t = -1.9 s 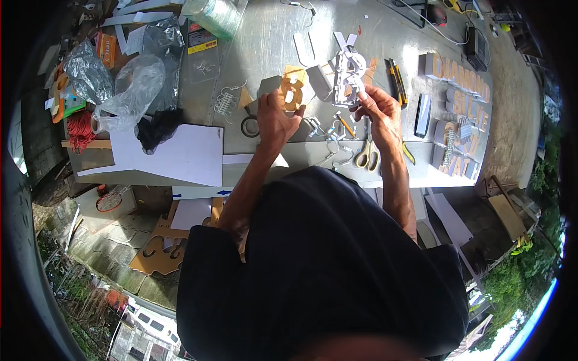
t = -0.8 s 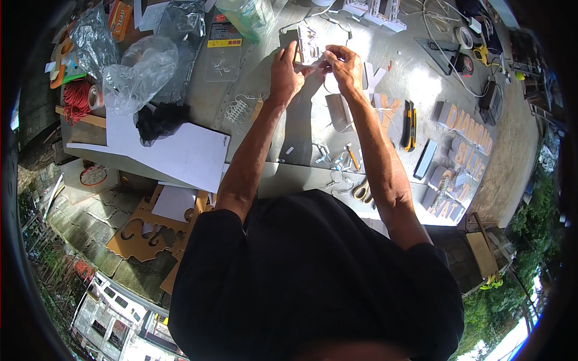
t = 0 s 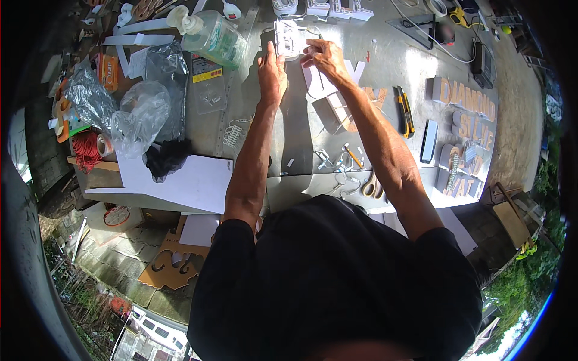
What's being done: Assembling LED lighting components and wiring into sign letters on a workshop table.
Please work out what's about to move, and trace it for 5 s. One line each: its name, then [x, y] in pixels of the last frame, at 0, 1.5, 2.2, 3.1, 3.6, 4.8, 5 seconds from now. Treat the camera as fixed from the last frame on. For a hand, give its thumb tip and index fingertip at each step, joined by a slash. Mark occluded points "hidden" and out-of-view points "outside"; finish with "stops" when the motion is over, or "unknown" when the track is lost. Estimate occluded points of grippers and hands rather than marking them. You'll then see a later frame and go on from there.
flat white letter U backplate: [318, 84] [304, 122] stops
short wired LED module string: [342, 162] [342, 162] [341, 165] [317, 199] [302, 220] [307, 206] [308, 205]
left hand: [283, 55]/[270, 40] [296, 124]/[289, 112] [311, 183]/[309, 178] [314, 190]/[316, 183] [297, 203]/[300, 201] [313, 192]/[311, 182] [311, 188]/[310, 182]
right hand: [307, 48]/[305, 44] [364, 100]/[361, 94] [345, 177]/[340, 172] [331, 190]/[325, 185] [329, 200]/[322, 188] [318, 186]/[317, 181] [317, 184]/[315, 179]

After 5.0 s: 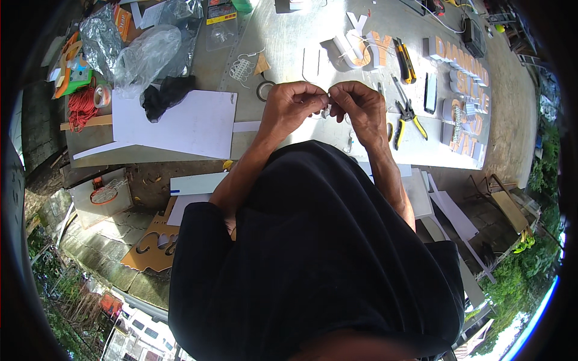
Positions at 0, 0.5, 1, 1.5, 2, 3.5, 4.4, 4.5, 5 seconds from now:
left hand: [325, 100]/[324, 98] [324, 100]/[324, 98] [324, 103]/[326, 102] [328, 100]/[328, 91] [328, 105]/[329, 95] [311, 88]/[315, 87] [327, 104]/[326, 97] [327, 104]/[326, 99] [328, 112]/[328, 108]
right hand: [333, 90]/[330, 93] [333, 96]/[331, 94] [332, 98]/[330, 98] [334, 99]/[333, 98] [335, 102]/[332, 103] [347, 97]/[342, 100] [339, 106]/[338, 97] [338, 106]/[338, 98] [340, 116]/[338, 109]

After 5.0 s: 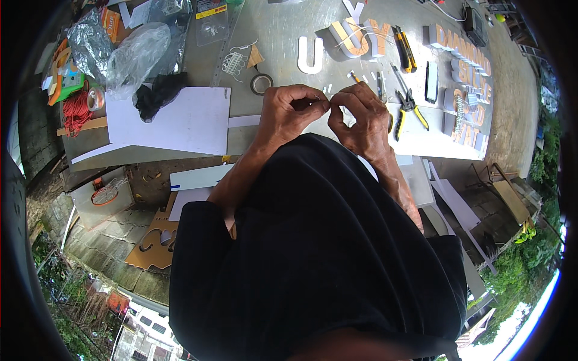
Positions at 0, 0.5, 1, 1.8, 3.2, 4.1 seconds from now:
short wired LED module string: [329, 105] [318, 111] [310, 128] [323, 113] [320, 85] [317, 61]
left hand: [324, 106]/[325, 101] [323, 100]/[324, 99] [332, 120]/[330, 113] [327, 118]/[329, 116] [304, 79]/[304, 81] [312, 57]/[296, 50]
right hand: [337, 109]/[335, 103] [364, 92]/[357, 78] [340, 106]/[330, 100] [341, 115]/[338, 113] [318, 109]/[317, 106] [343, 56]/[364, 42]

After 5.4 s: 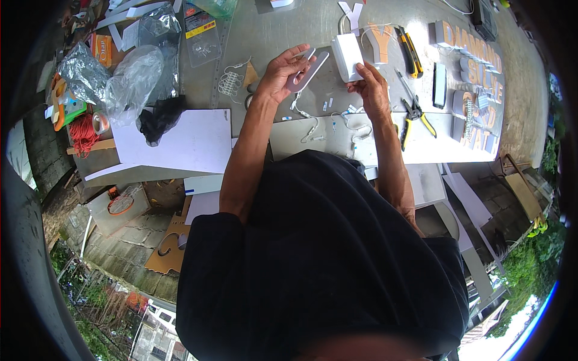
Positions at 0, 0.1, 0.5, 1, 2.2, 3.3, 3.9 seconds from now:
flat white letter U backplate: [306, 71] [305, 68] [309, 60] [317, 64] [331, 98] [341, 117] [336, 121]
tan-faced letter U shell: [348, 58] [348, 59] [340, 60] [331, 62] [341, 97] [343, 121] [336, 127]
left hand: [304, 60]/[307, 49] [303, 58]/[303, 49] [302, 51]/[303, 47] [314, 57]/[322, 53] [356, 97]/[333, 89] [343, 163]/[333, 76] [340, 153]/[335, 86]
right hand: [360, 67]/[356, 63] [360, 67]/[355, 63] [346, 71]/[347, 62] [326, 84]/[349, 68] [359, 105]/[341, 108] [354, 123]/[342, 104] [364, 114]/[336, 107]

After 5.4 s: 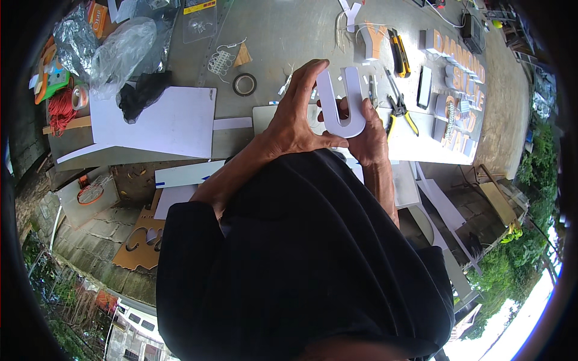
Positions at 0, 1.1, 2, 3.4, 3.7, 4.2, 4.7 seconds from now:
flat white letter U backplate: [341, 104] [344, 99] [333, 89] [305, 94] [314, 99] [310, 131] [315, 132]
tan-faced letter U shell: [343, 102] [346, 97] [347, 91] [315, 93] [320, 97] [313, 130] [315, 130]
left hand: [344, 145]/[326, 63] [345, 137]/[331, 64] [338, 125]/[319, 53] [296, 59]/[304, 55] [312, 66]/[309, 51] [299, 128]/[308, 96] [301, 125]/[310, 95]
right hand: [368, 104]/[334, 99] [380, 94]/[342, 98] [364, 97]/[349, 81] [330, 98]/[311, 88] [324, 108]/[310, 94] [325, 140]/[323, 123] [328, 112]/[329, 93]

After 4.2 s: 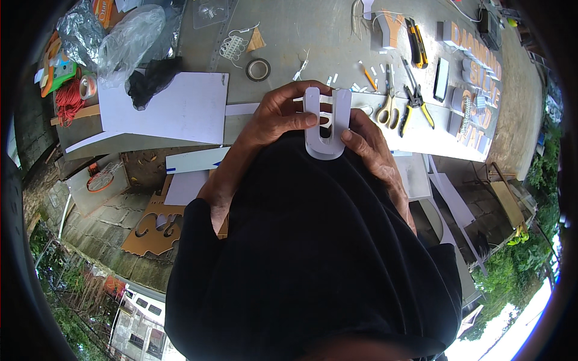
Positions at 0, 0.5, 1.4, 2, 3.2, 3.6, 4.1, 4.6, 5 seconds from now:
flat white letter U backplate: [326, 124] [331, 124] [327, 121] [327, 129] [337, 116] [353, 77] [357, 84] hidden hidden
tan-faced letter U shell: [329, 123] [331, 123] [329, 119] [327, 127] [340, 110] [365, 71] [352, 79] [340, 126] [335, 131]
left hand: [314, 119]/[325, 87] [317, 116]/[327, 86] [316, 101]/[328, 90] [312, 110]/[326, 94] [325, 108]/[338, 75] [367, 91]/[353, 64] [349, 71]/[348, 58] [337, 126]/[341, 100] [323, 130]/[325, 113]
right hand: [341, 133]/[340, 115] [345, 104]/[346, 85] [345, 108]/[344, 91] [346, 122]/[346, 98] [346, 120]/[343, 97] [356, 90]/[386, 66] [362, 108]/[379, 83] [348, 144]/[351, 109] [345, 138]/[344, 119]

